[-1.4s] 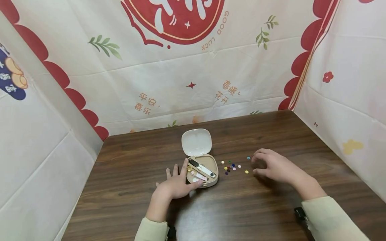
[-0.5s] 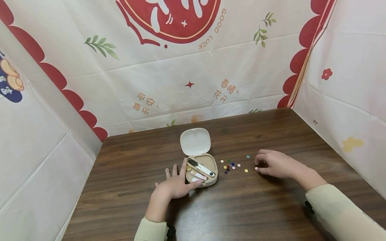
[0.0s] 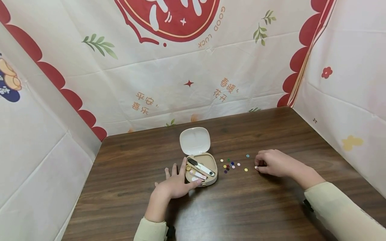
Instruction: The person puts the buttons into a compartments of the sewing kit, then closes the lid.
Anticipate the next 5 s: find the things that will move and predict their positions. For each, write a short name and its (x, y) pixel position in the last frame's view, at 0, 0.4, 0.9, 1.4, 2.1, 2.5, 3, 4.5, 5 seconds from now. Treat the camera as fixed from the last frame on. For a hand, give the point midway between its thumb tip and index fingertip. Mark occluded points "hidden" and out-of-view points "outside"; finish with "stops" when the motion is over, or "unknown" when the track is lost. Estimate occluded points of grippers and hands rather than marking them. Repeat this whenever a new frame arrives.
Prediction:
white button: (256, 167) (256, 168) (255, 167) (247, 165) (228, 160) (218, 158) (212, 161) (212, 166) (212, 166)
right hand: (264, 168) (264, 169) (264, 169) (255, 166) (237, 161) (227, 159) (221, 161) (225, 162) (239, 165)

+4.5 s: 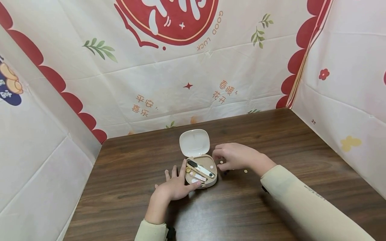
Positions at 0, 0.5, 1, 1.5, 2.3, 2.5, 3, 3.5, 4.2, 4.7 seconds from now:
pale yellow button: (245, 171) (245, 171) (245, 171) (245, 171) (246, 172) (245, 171) (246, 171) (243, 168) (229, 163) (216, 163)
right hand: (224, 164) (239, 166) (249, 170) (252, 172) (253, 172) (253, 172) (253, 171) (251, 168) (238, 163) (224, 163)

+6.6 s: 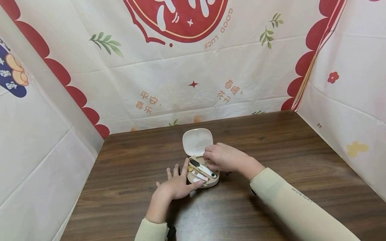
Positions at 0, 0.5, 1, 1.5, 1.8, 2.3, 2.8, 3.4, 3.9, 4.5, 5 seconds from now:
pale pink button: (241, 167) (241, 167) (241, 167) (241, 167) (241, 167) (240, 166) (240, 166) (240, 166) (240, 167) (240, 167) (234, 162)
right hand: (214, 163) (218, 163) (233, 162) (247, 163) (248, 166) (248, 166) (247, 167) (247, 167) (250, 167) (249, 167) (242, 163)

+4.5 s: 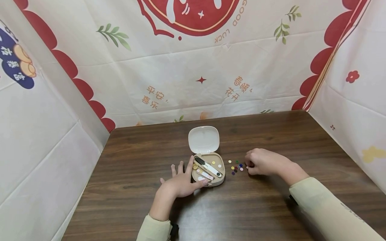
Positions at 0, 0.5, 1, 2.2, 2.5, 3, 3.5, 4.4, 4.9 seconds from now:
pale pink button: (247, 167) (242, 162) (227, 154) (217, 164) stops
right hand: (256, 168) (250, 164) (236, 155) (225, 164) (225, 165) (227, 161) (236, 157) (262, 157) (264, 159)

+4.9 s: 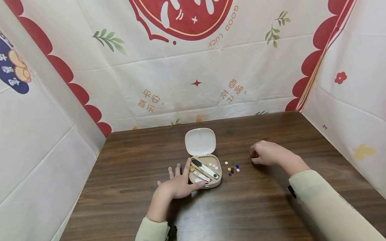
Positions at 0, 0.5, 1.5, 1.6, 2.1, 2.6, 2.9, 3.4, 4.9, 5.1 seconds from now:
light blue button: (252, 158) (252, 159) (252, 159) (252, 159) (252, 159) (251, 159) (251, 159) (251, 159) (232, 156) (229, 155)
right hand: (260, 159) (260, 160) (261, 160) (261, 160) (261, 160) (262, 160) (262, 160) (261, 161) (241, 157) (238, 156)

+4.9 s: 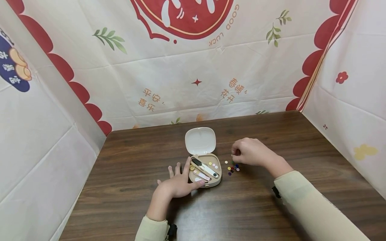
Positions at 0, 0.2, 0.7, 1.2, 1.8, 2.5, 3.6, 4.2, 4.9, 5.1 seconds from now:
light blue button: (232, 155) (229, 155) (219, 156) (216, 161) (216, 162) hidden (216, 163) stops
right hand: (241, 156) (238, 156) (229, 158) (224, 162) (224, 164) (224, 161) (241, 159) (247, 169) stops

